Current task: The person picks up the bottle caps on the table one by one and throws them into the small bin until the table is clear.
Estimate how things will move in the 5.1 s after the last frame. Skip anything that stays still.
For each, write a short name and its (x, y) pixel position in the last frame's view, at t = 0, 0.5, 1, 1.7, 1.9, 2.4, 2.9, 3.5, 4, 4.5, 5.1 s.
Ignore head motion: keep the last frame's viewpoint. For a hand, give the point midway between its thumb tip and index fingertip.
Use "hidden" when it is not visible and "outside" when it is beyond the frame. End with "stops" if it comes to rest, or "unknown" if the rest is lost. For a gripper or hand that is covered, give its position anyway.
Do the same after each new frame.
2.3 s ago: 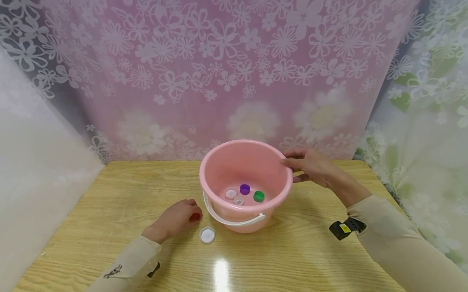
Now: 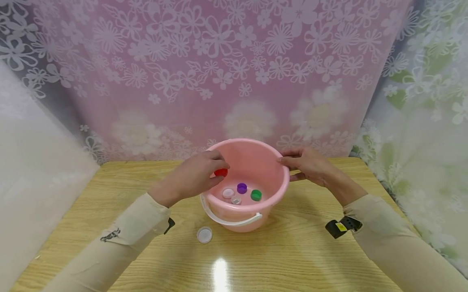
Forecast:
large white bottle cap: (204, 234) (204, 234) (204, 234) (204, 234) (204, 234) (204, 234) (204, 235) (204, 234) (198, 232) (180, 210) (179, 171)
left hand: (231, 176) (235, 181) (234, 178) (196, 172) (199, 189) (215, 221) (216, 234) (215, 234) (210, 233) (194, 208) (193, 169)

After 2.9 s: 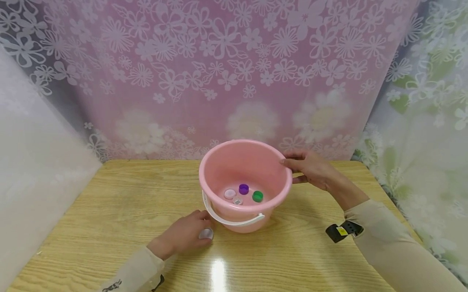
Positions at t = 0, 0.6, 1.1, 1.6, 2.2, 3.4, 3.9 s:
large white bottle cap: (206, 234) (206, 234) (200, 232) (183, 209) (183, 170) (250, 164) (254, 168)
left hand: (218, 234) (216, 234) (211, 233) (197, 208) (196, 169) (262, 165) (266, 171)

